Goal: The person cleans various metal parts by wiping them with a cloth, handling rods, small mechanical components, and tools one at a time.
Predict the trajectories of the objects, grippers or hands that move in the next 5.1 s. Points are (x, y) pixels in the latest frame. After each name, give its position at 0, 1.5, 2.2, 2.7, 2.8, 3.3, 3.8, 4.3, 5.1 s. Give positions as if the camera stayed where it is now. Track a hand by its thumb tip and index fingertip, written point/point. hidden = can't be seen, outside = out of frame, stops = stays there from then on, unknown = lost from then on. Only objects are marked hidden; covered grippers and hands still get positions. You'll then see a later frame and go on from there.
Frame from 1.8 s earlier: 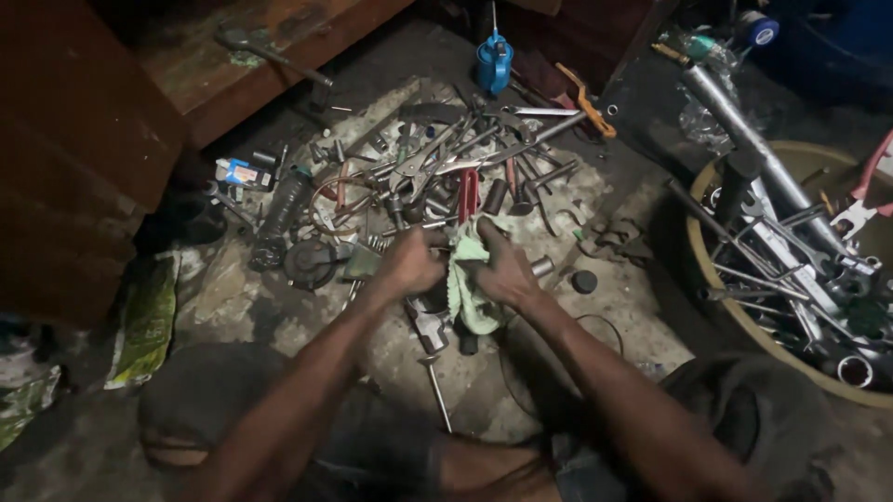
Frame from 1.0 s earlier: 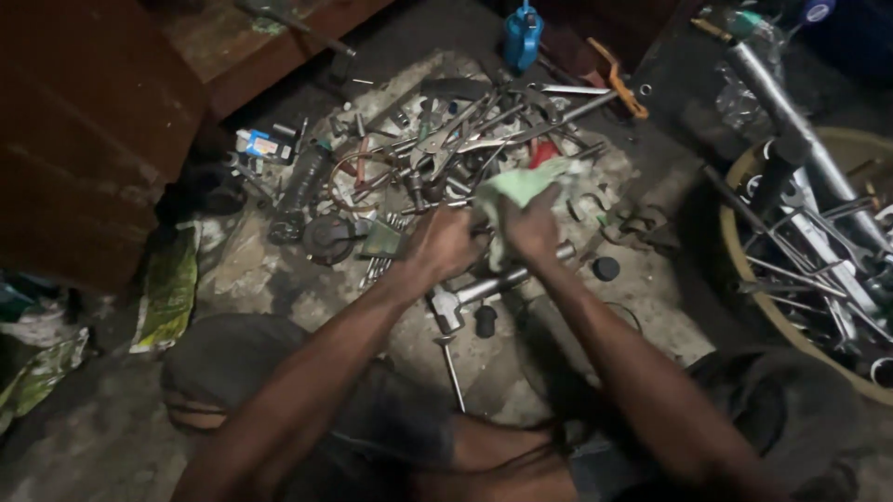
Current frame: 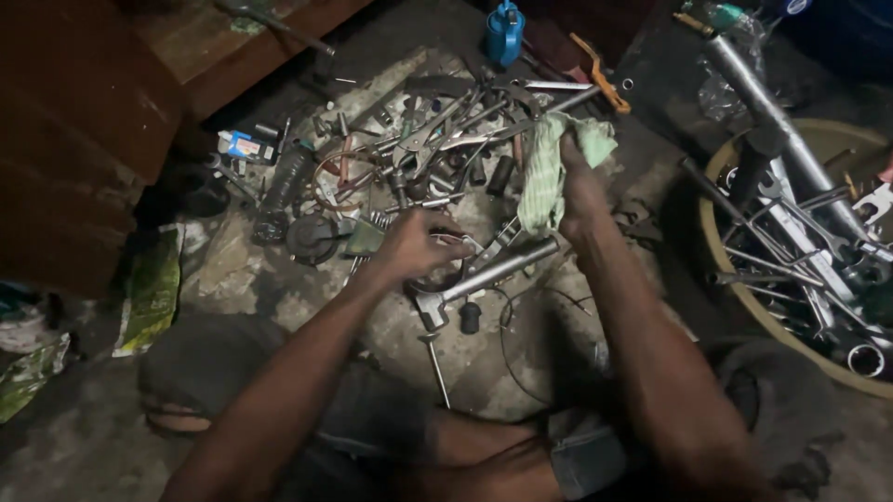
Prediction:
light green cloth: (551, 167) (515, 183) (530, 164) (612, 158) (616, 155) (464, 220) (458, 230) (481, 264) (485, 272)
red-handled oil filter wrench: (500, 240) (475, 246) (481, 251) (427, 231) (421, 215) (414, 194) (412, 199) (446, 209) (431, 188)
left hand: (469, 254)/(461, 236) (463, 244)/(451, 245) (487, 258)/(478, 238) (440, 249)/(438, 231) (434, 230)/(430, 217) (419, 189)/(421, 184) (432, 192)/(431, 187) (458, 218)/(448, 208) (418, 168)/(425, 178)
right hand: (564, 141)/(537, 138) (511, 155)/(498, 159) (515, 151)/(538, 157) (624, 137)/(648, 128) (610, 141)/(620, 135) (466, 231)/(462, 212) (464, 194)/(476, 187) (468, 205)/(479, 191) (457, 223)/(469, 198)

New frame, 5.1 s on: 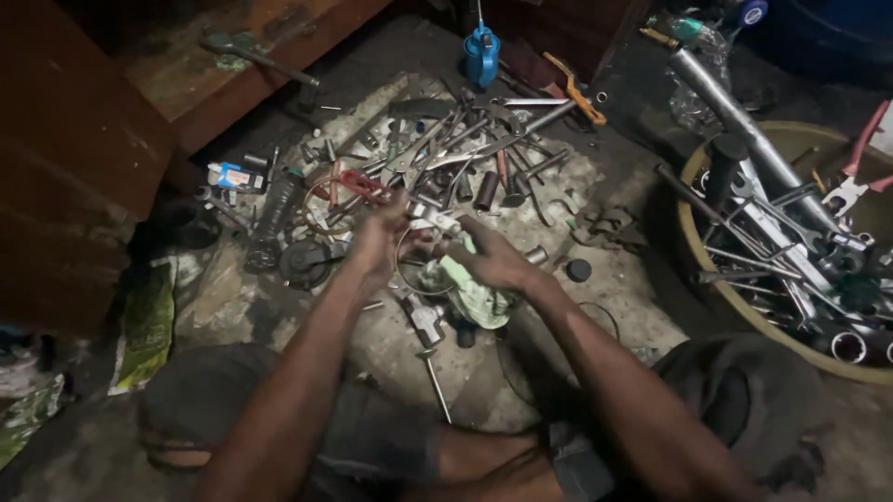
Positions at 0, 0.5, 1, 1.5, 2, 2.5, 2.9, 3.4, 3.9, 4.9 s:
light green cloth: (474, 290) (628, 154) (513, 224) (388, 195) (353, 185) (306, 184) (323, 204) (352, 230) (384, 223) (403, 245)
red-handled oil filter wrench: (416, 212) (773, 128) hidden hidden hidden hidden hidden hidden hidden hidden
metal T-handle puller tool: hidden hidden hidden hidden hidden hidden (406, 236) (458, 235) (493, 196) (424, 276)
left hand: (402, 194)/(410, 203) (379, 190)/(389, 206) (426, 220)/(428, 224) (368, 189)/(377, 186) (309, 166)/(329, 148) (244, 152)/(289, 135) (249, 161)/(302, 148) (309, 187)/(330, 153) (376, 200)/(407, 205) (384, 206)/(405, 209)
right hand: (443, 244)/(454, 219) (703, 136)/(705, 130) (530, 177)/(515, 183) (484, 241)/(492, 234) (436, 253)/(433, 212) (411, 254)/(414, 217) (424, 244)/(425, 239) (512, 222)/(509, 232) (526, 208)/(511, 216) (415, 288)/(415, 273)

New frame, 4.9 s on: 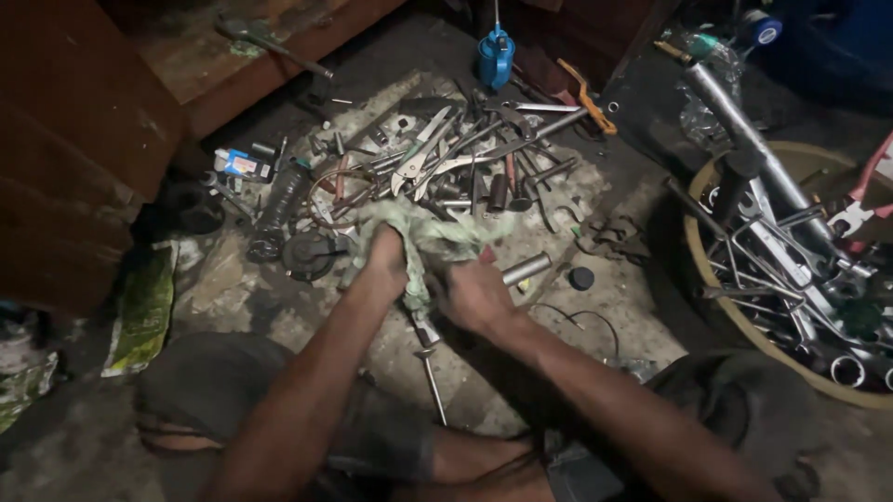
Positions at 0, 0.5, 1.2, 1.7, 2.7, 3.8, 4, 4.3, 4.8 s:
light green cloth: (419, 240) (434, 247) (443, 249) (428, 250) (399, 248) (397, 229) (362, 186) (464, 278) (464, 278)
metal T-handle puller tool: (440, 272) (445, 248) (479, 240) (502, 234) (515, 192) (462, 232) (459, 235) (469, 228) (480, 243)
left hand: (402, 200)/(423, 204) (410, 194)/(433, 207) (437, 209)/(456, 214) (428, 213)/(444, 232) (387, 207)/(405, 205) (374, 202)/(379, 160) (365, 202)/(369, 173) (466, 211)/(459, 223) (450, 187)/(462, 190)
right hand: (431, 283)/(431, 268) (449, 247)/(455, 240) (450, 252)/(459, 232) (509, 240)/(520, 210) (540, 193)/(545, 170) (481, 242)/(476, 220) (478, 248)/(473, 226) (466, 249)/(467, 218) (495, 240)/(481, 237)

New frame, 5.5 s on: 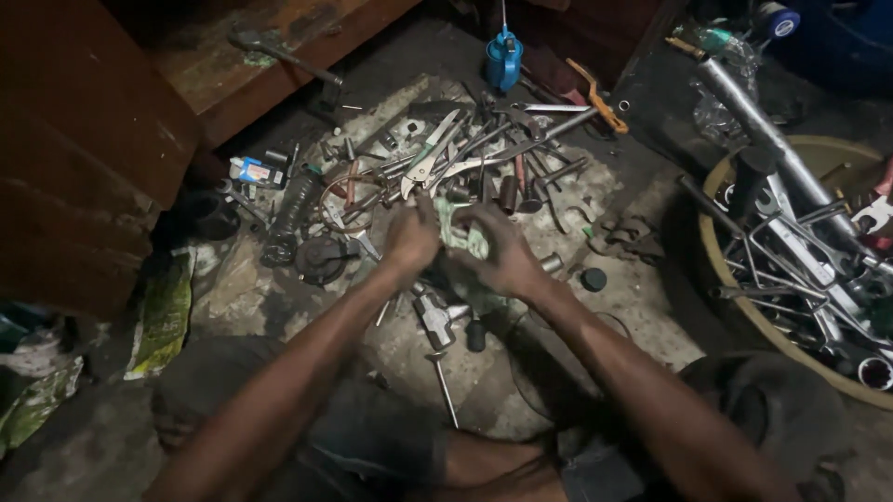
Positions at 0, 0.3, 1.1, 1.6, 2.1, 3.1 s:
light green cloth: (465, 244) (474, 272) (480, 242) (481, 252) (490, 282) (507, 293)
metal T-handle puller tool: (453, 237) (470, 249) (458, 236) (459, 243) (487, 253) (499, 273)
left hand: (423, 192)/(430, 228) (459, 206)/(454, 222) (440, 193)/(443, 223) (449, 203)/(445, 233) (495, 235)/(482, 242) (496, 258)/(490, 267)
right hand: (448, 255)/(453, 216) (463, 259)/(467, 225) (477, 233)/(476, 216) (472, 231)/(477, 221) (487, 226)/(493, 220) (510, 244)/(520, 231)

